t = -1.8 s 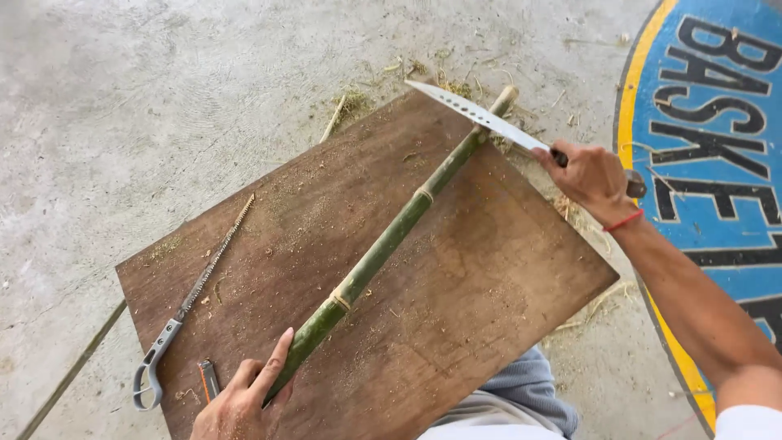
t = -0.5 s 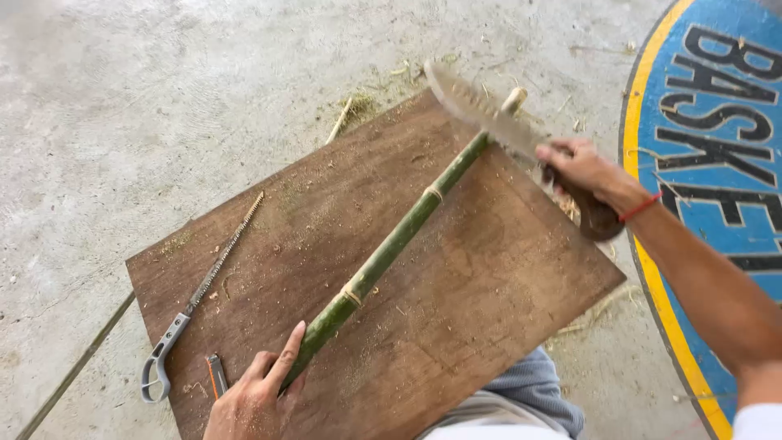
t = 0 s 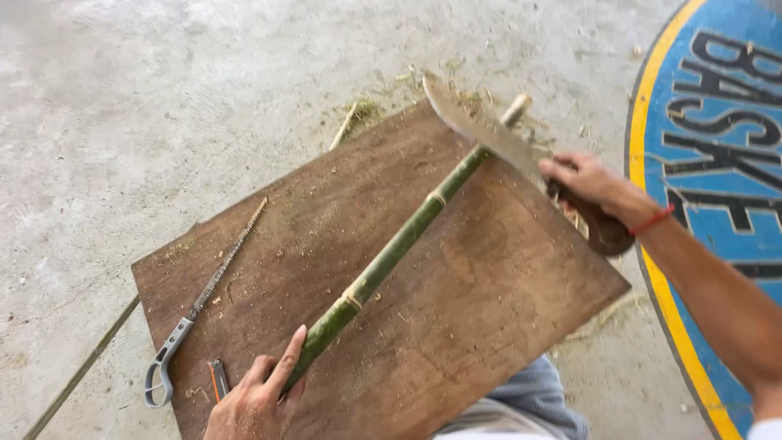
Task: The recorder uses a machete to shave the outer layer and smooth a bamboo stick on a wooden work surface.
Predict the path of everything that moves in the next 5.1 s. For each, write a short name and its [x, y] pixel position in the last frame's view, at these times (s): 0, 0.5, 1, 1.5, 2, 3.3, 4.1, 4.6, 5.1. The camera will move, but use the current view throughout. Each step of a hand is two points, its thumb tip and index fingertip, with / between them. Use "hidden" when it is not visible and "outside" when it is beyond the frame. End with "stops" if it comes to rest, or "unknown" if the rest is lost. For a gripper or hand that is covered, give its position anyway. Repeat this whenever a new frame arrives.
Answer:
machete with perforated blade and wooden handle: [518, 155] [521, 161] [543, 138] [530, 146] [532, 138] [480, 181] [493, 164] [500, 152] [520, 146]
left hand: [301, 386]/[305, 326] [315, 377]/[307, 318] [315, 380]/[308, 324] [316, 375]/[306, 329] [321, 377]/[300, 336] [307, 382]/[300, 332] [301, 390]/[301, 329] [317, 386]/[306, 339] [315, 387]/[305, 339]
right hand: [542, 167]/[542, 172] [545, 174]/[539, 180] [560, 151]/[556, 162] [551, 156]/[549, 171] [548, 153]/[545, 165] [514, 200]/[537, 196] [512, 186]/[537, 189] [523, 178]/[545, 180] [537, 181]/[554, 161]

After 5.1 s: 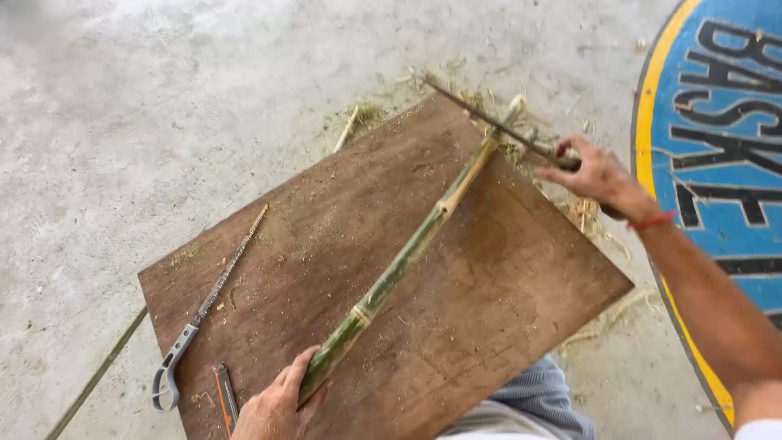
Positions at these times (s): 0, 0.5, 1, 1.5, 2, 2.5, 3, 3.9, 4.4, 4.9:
machete with perforated blade and wooden handle: [523, 142] [539, 138] [520, 168] [540, 146] [543, 140] [523, 153] [541, 140] [520, 169] [540, 129] [547, 139]
left hand: [325, 387]/[314, 340] [325, 391]/[315, 350] [325, 388]/[314, 345] [330, 387]/[321, 347] [318, 388]/[313, 329] [323, 386]/[317, 332] [318, 388]/[316, 325] [320, 392]/[317, 328] [316, 393]/[316, 326] [306, 390]/[315, 327]
right hand: [542, 176]/[559, 155] [558, 148]/[554, 160] [541, 181]/[540, 195] [558, 161]/[556, 174] [561, 150]/[558, 166] [543, 164]/[546, 183] [556, 150]/[555, 169] [539, 178]/[541, 194] [554, 139]/[552, 155] [566, 146]/[561, 163]

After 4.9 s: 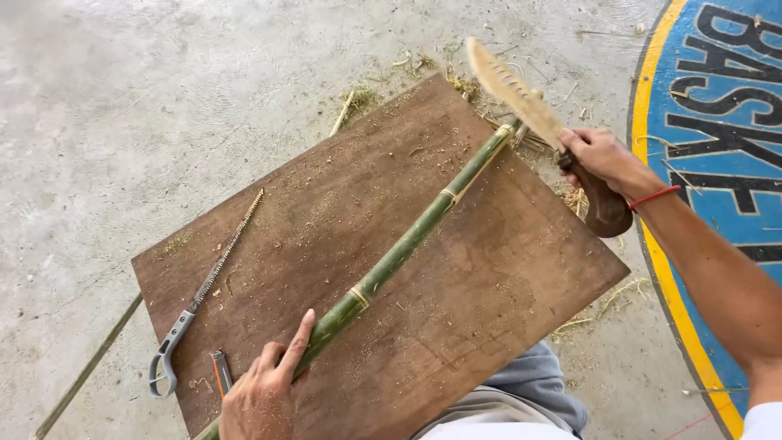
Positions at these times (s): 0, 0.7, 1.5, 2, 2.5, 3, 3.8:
machete with perforated blade and wooden handle: [545, 126] [524, 131] [537, 131] [525, 137] [487, 162] [511, 133] [516, 131]
left hand: [303, 374]/[312, 312] [318, 375]/[314, 311] [319, 361]/[306, 308] [322, 356]/[308, 305] [328, 360]/[312, 311] [328, 364]/[314, 313] [325, 348]/[308, 326]
right hand: [563, 134]/[558, 151] [540, 142]/[539, 163] [557, 141]/[549, 151] [547, 148]/[539, 159] [517, 187]/[509, 165] [542, 152]/[545, 134] [551, 148]/[558, 139]

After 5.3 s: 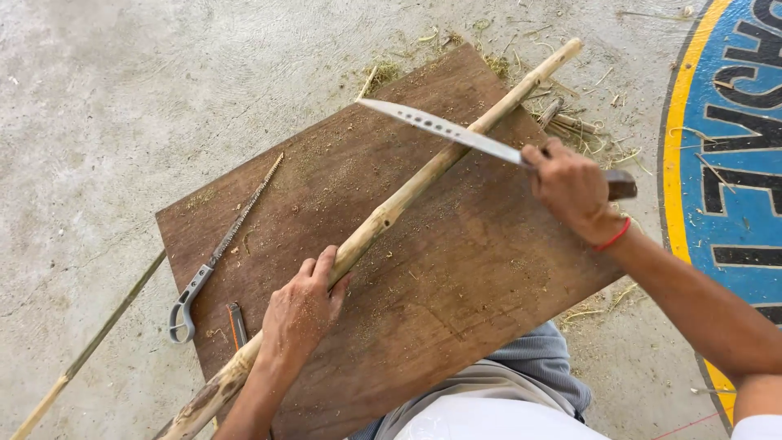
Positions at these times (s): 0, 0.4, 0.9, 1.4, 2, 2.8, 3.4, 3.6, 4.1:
machete with perforated blade and wooden handle: [489, 145] [512, 131] [485, 156] [474, 171] [496, 151] [554, 113] [540, 130] [497, 148] [520, 139]
right hand: [525, 155]/[531, 160] [543, 142]/[548, 134] [528, 161]/[527, 155] [511, 174]/[518, 174] [534, 159]/[537, 153] [572, 127]/[565, 143] [545, 148]/[533, 162] [521, 171]/[512, 188] [541, 147]/[526, 164]

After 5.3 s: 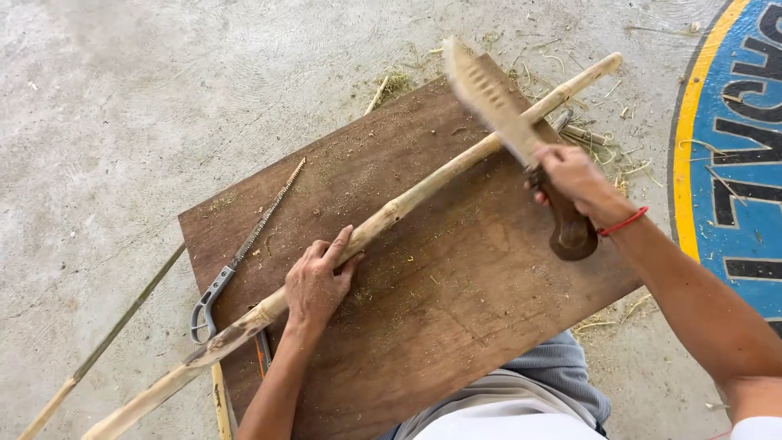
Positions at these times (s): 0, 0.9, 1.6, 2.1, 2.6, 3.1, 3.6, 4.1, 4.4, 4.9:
machete with perforated blade and wooden handle: [519, 141] [563, 98] [553, 116] [546, 113] [528, 130] [537, 124] [538, 123] [518, 148] [515, 148] [559, 105]
thick bamboo stick: [367, 231] [368, 195] [376, 194] [374, 205] [372, 210] [371, 209] [374, 213] [376, 212] stops
left hand: [361, 259]/[349, 227] [382, 200]/[371, 174] [385, 205]/[380, 174] [382, 213]/[389, 182] [380, 213]/[386, 182] [385, 216]/[385, 185] [378, 224]/[395, 195] [383, 221]/[393, 190] [382, 222]/[394, 192] [378, 231]/[398, 200]
right hand: [536, 158]/[524, 162] [577, 107]/[575, 108] [573, 115]/[567, 97] [561, 136]/[550, 116] [562, 125]/[556, 104] [548, 143]/[548, 123] [568, 143]/[568, 133] [555, 155]/[547, 136] [556, 146]/[555, 128] [578, 130]/[580, 116]

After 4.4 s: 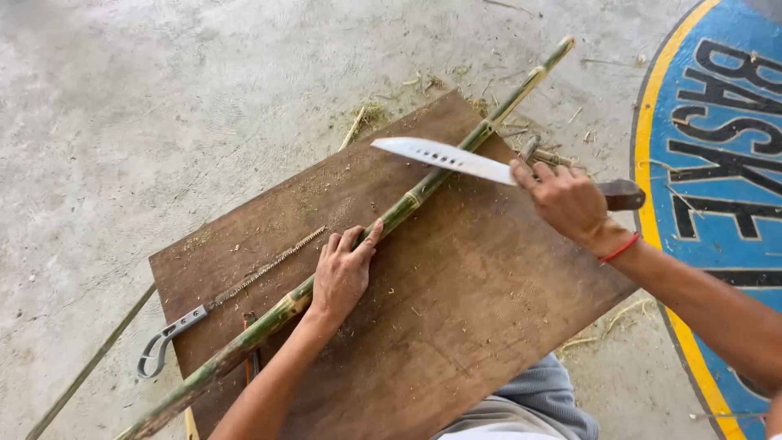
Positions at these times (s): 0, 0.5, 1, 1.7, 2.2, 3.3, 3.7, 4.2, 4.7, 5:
machete with perforated blade and wooden handle: [494, 171] [531, 129] [496, 164] [533, 130] [533, 139] [450, 206] [511, 134] [449, 169] [486, 172] [486, 177]
thick bamboo stick: [362, 241] [366, 242] [367, 245] [364, 233] [352, 245] [377, 234] [349, 213] [350, 190] [389, 200] [404, 195]
left hand: [368, 250]/[379, 219] [364, 259]/[383, 228] [373, 256]/[376, 233] [325, 288]/[310, 253] [282, 322]/[260, 301] [327, 308]/[309, 274] [299, 259]/[273, 246] [310, 236]/[262, 237] [311, 295]/[274, 272] [319, 284]/[296, 246]
right hand: [532, 168]/[530, 151] [551, 153]/[552, 138] [534, 163]/[523, 147] [564, 153]/[552, 133] [544, 162]/[545, 147] [495, 216]/[475, 197] [529, 149]/[524, 137] [482, 187]/[469, 168] [516, 194]/[504, 173] [517, 198]/[503, 177]

